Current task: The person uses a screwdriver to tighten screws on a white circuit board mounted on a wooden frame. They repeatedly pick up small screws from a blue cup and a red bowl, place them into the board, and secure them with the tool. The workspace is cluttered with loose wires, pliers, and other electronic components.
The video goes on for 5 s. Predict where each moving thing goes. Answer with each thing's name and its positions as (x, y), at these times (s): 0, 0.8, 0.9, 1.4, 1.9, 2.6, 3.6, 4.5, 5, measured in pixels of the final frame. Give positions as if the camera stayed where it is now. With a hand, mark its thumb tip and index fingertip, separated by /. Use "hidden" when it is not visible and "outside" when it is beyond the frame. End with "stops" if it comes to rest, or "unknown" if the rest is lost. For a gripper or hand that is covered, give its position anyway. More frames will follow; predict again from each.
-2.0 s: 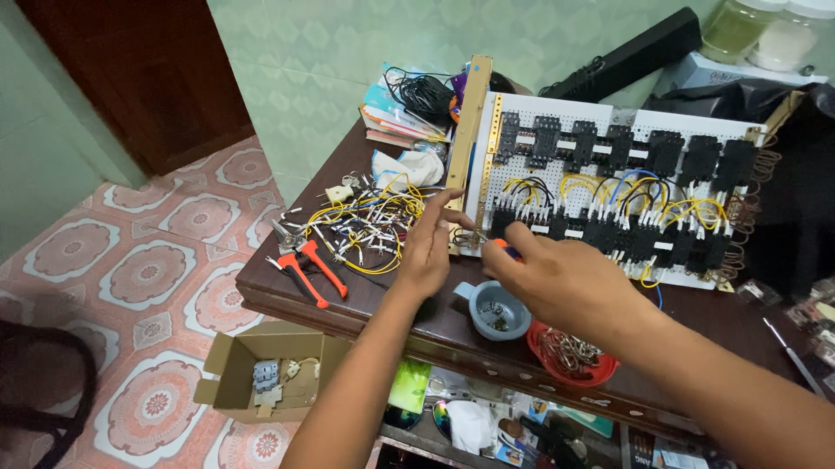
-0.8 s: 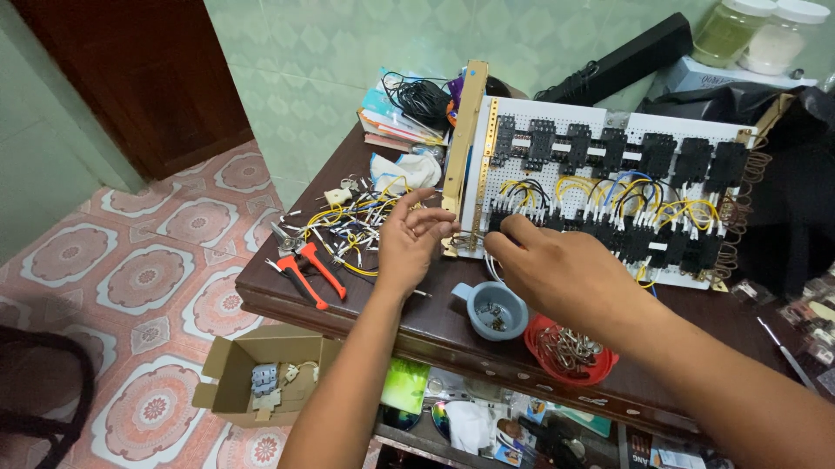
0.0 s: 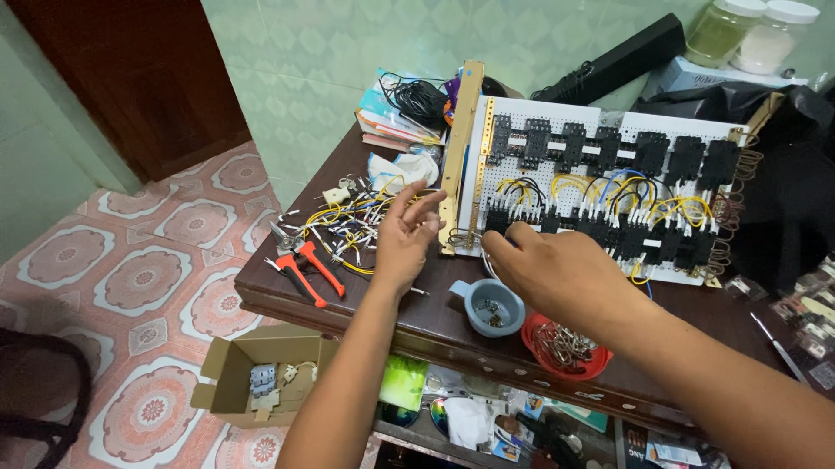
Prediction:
bent metal wire clip: (461, 238) (461, 238) (461, 238) (463, 228) (461, 221) (458, 218) stops
left hand: (438, 223)/(423, 180) (448, 230)/(444, 198) (452, 229)/(450, 207) (469, 231)/(465, 210) (451, 216)/(448, 215) (446, 223)/(443, 219) (451, 228)/(446, 217) (447, 230)/(442, 211) (447, 228)/(441, 210)

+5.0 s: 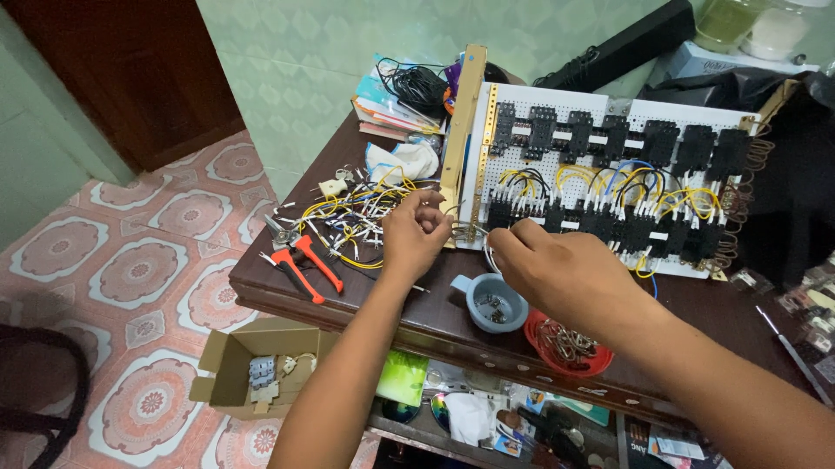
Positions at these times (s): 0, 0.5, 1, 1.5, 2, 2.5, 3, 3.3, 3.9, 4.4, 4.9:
left hand: (448, 222)/(441, 203) (453, 221)/(449, 212) (454, 222)/(452, 218) stops
right hand: (516, 257)/(517, 259) (508, 260)/(508, 252) (513, 260)/(502, 245) (508, 258)/(503, 246) (502, 259)/(501, 248) (512, 270)/(494, 255) (504, 258)/(498, 243) (500, 257)/(494, 242) (500, 264)/(490, 250) (506, 265)/(502, 250) (498, 265)/(485, 251)

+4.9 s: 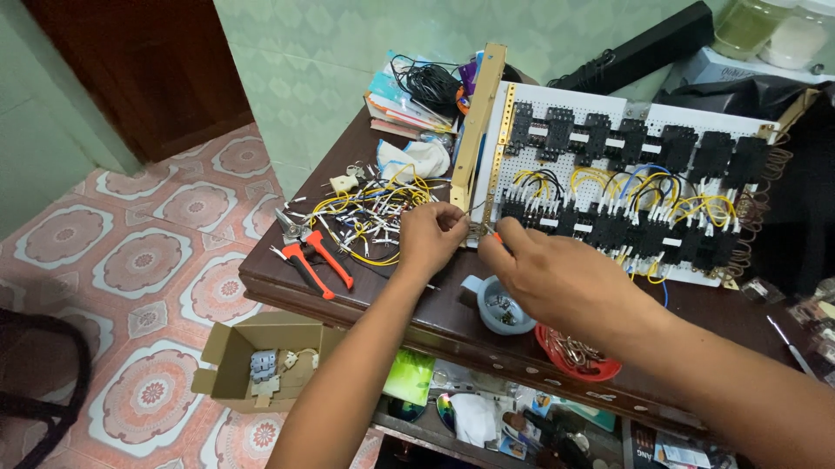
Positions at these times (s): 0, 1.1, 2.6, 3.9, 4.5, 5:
right hand: (512, 267)/(499, 252) (505, 268)/(496, 256) (498, 266)/(494, 242) (496, 270)/(492, 236) (512, 265)/(498, 249) (514, 263)/(493, 243)

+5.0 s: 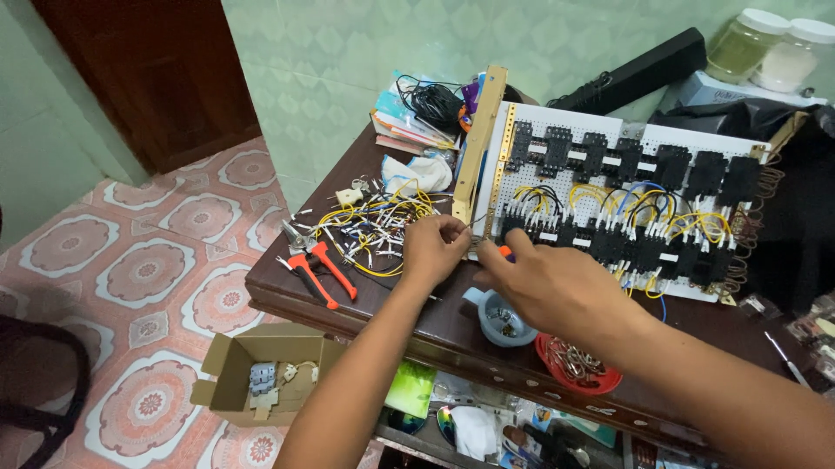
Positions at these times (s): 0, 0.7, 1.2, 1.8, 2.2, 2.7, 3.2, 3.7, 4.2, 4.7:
orange and blue screwdriver: (504, 250) (499, 247) (498, 246) (491, 244) (494, 244) (497, 251) (493, 249) (483, 238) (614, 215) (665, 223)
left hand: (467, 232)/(464, 233) (466, 233)/(465, 232) (467, 233)/(465, 232) (468, 234)/(465, 203) (473, 236)/(465, 200) (475, 235)/(467, 200) (475, 235)/(470, 203) (474, 234)/(458, 190) (469, 228)/(472, 216) (465, 237)/(473, 232)
right hand: (512, 274)/(492, 255) (515, 276)/(498, 261) (510, 271)/(500, 260) (505, 277)/(501, 265) (505, 275)/(505, 264) (507, 271)/(522, 256) (508, 280)/(499, 261) (506, 268)/(505, 255) (633, 215)/(640, 202) (707, 218)/(703, 220)

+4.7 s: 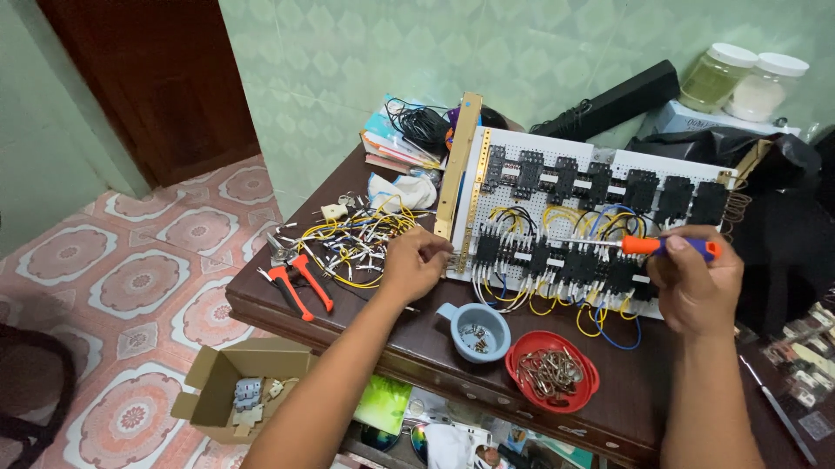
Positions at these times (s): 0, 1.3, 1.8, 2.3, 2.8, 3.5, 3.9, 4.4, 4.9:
orange and blue screwdriver: (634, 245) (628, 244) (623, 245) (619, 245) (622, 246) (640, 247) (668, 282) (665, 279) (671, 275)
left hand: (444, 255)/(452, 250) (438, 253)/(451, 246) (447, 250)/(450, 244) (453, 246)/(451, 245) (455, 247)/(452, 248) (457, 231)/(458, 233) (552, 337)/(557, 331) (571, 369)/(574, 361) (587, 345)/(588, 339)
right hand: (673, 241)/(670, 243) (661, 238)/(662, 239) (656, 239)/(657, 240) (651, 239)/(653, 240) (654, 240)/(655, 242) (677, 237)/(672, 243) (705, 231)/(674, 255) (700, 232)/(671, 256) (712, 228)/(681, 252)

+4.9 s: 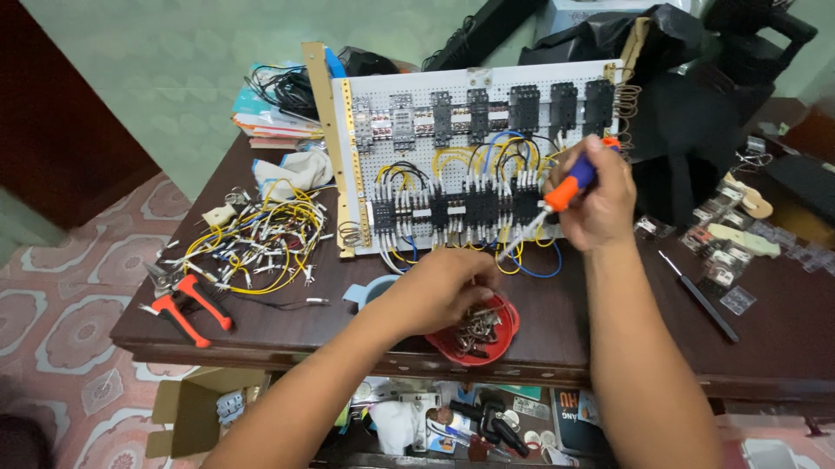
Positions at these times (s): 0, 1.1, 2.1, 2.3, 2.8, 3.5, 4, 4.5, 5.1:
orange and blue screwdriver: (561, 197) (440, 261) (456, 238) (457, 234) (449, 241) (400, 255) (358, 225) (350, 234) (338, 236)
bent metal wire clip: (488, 309) (321, 243) (365, 285) (364, 282) (371, 278) (384, 271) (367, 240) (365, 242) hidden
small screw: hidden (391, 311) (386, 279) (383, 275) (378, 271) hidden hidden hidden hidden
left hand: (493, 293)/(493, 286) (329, 252)/(342, 232) (394, 287)/(395, 275) (390, 278)/(393, 271) (391, 276)/(377, 273) (390, 270)/(365, 280) (375, 244)/(350, 250) (374, 244)/(353, 248) (366, 239)/(359, 241)
right hand: (589, 137)/(566, 169) (450, 240)/(446, 235) (489, 209)/(476, 211) (491, 207)/(475, 208) (484, 233)/(472, 221) (403, 278)/(405, 250) (357, 244)/(360, 215) (352, 254)/(349, 232) (337, 256)/(334, 230)

